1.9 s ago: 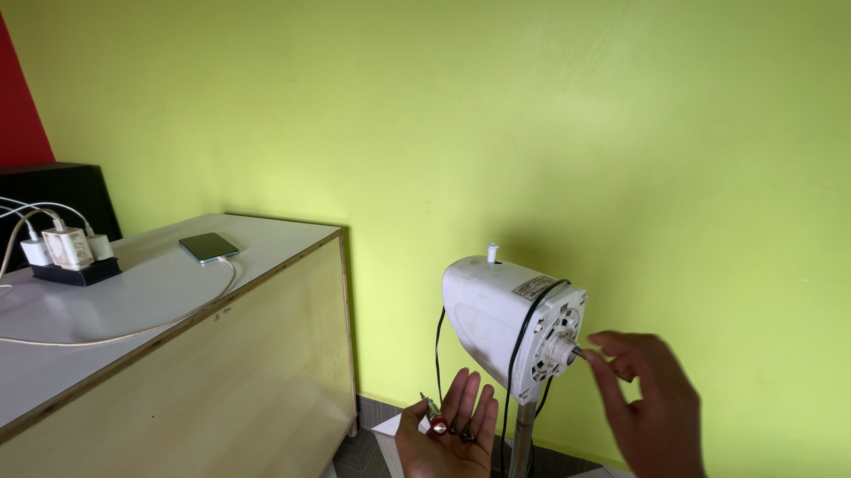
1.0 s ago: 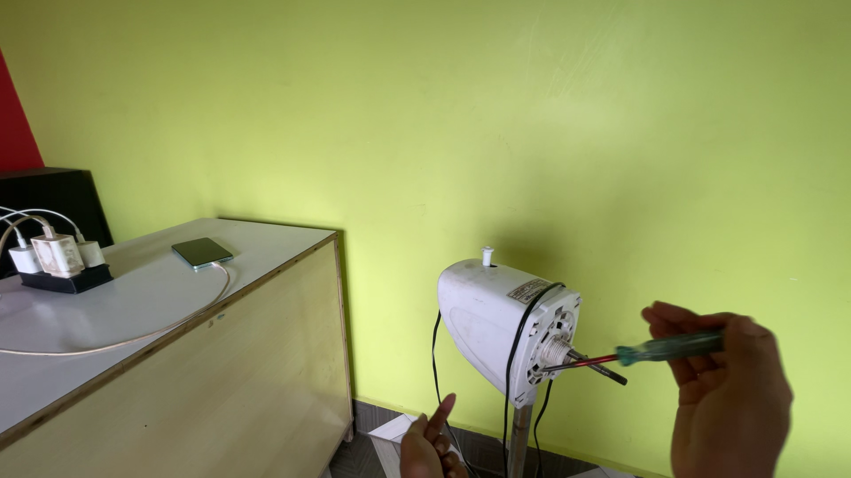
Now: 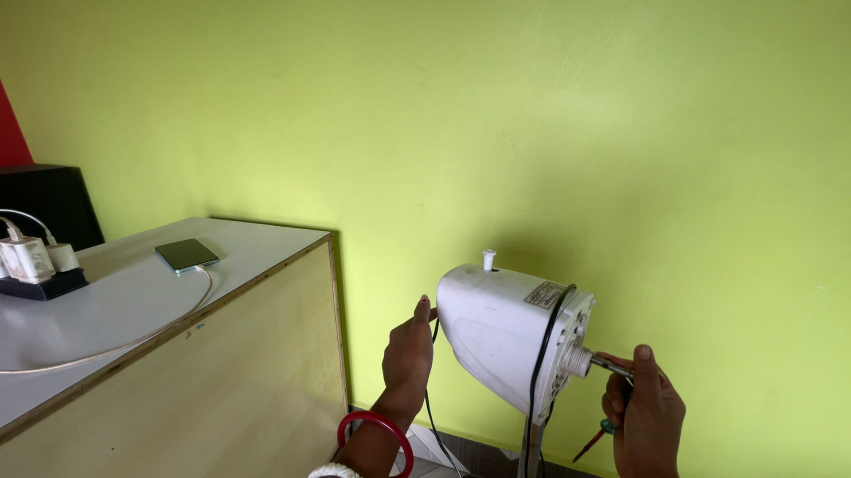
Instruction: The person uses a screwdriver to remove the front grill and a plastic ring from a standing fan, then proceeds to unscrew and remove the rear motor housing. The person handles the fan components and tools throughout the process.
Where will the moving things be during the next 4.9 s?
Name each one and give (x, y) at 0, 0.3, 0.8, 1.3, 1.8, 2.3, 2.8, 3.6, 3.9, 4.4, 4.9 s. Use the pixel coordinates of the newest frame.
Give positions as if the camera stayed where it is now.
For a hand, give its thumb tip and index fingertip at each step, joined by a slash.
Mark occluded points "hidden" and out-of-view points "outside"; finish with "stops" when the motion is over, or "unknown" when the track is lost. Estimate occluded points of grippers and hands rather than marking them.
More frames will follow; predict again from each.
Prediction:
white standing fan: (516, 343) (530, 335) (595, 380) (572, 372) (577, 372) (587, 370) (545, 362) (553, 358) (555, 357) (597, 354) (618, 350)
green-handled tester screwdriver: (608, 425) (626, 395) (688, 438) outside (600, 470) (600, 464) hidden hidden hidden (583, 458) (591, 455)
left hand: (425, 300)/(436, 313) (442, 298)/(437, 312) (510, 306)/(491, 314) (511, 304)/(492, 289) (514, 303)/(510, 290) (519, 304)/(512, 290) (476, 293)/(478, 291) (482, 300)/(480, 290) (485, 300)/(477, 292) (530, 317)/(501, 311) (573, 326)/(523, 317)
right hand: (645, 346)/(605, 362) (676, 318)/(629, 340) (760, 363)/(697, 380) (604, 472)/(624, 436) (570, 445)/(585, 458) (580, 436)/(597, 443) (541, 425)/(549, 449) (560, 418)/(569, 418) (557, 414)/(561, 425) (580, 420)/(584, 426) (600, 412)/(602, 417)

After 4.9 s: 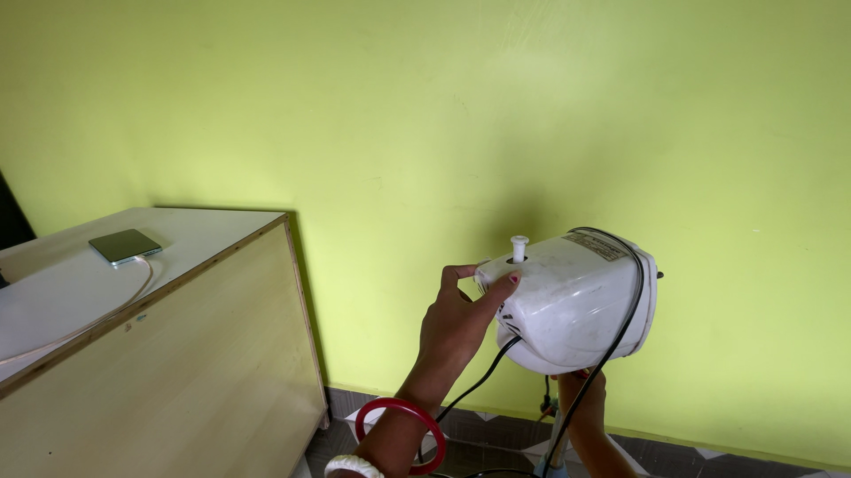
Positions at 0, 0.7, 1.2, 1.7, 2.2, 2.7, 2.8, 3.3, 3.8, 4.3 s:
white standing fan: (569, 305) (565, 309) (561, 314) (558, 316) (554, 313) (488, 326) (498, 321) (502, 304) (504, 288) (540, 286)
green-handled tester screwdriver: (552, 408) hidden hidden hidden (539, 403) (516, 398) (512, 397) (491, 393) (502, 376) (531, 372)
left hand: (515, 282)/(473, 280) (507, 283)/(471, 278) (515, 318)/(473, 320) (471, 268)/(452, 274) (475, 277)/(455, 289) (425, 314)/(391, 328) (429, 313)/(393, 323) (445, 282)/(422, 290) (455, 261)/(431, 277) (510, 291)/(467, 282)
right hand: (559, 367)/(561, 371) (552, 372)/(556, 384) (551, 375)/(549, 382) (554, 359)/(562, 364) (545, 364)/(553, 361) (497, 377)/(498, 371) (493, 374)/(497, 368) (494, 345)/(502, 337) (495, 338)/(497, 349) (517, 340)/(521, 341)

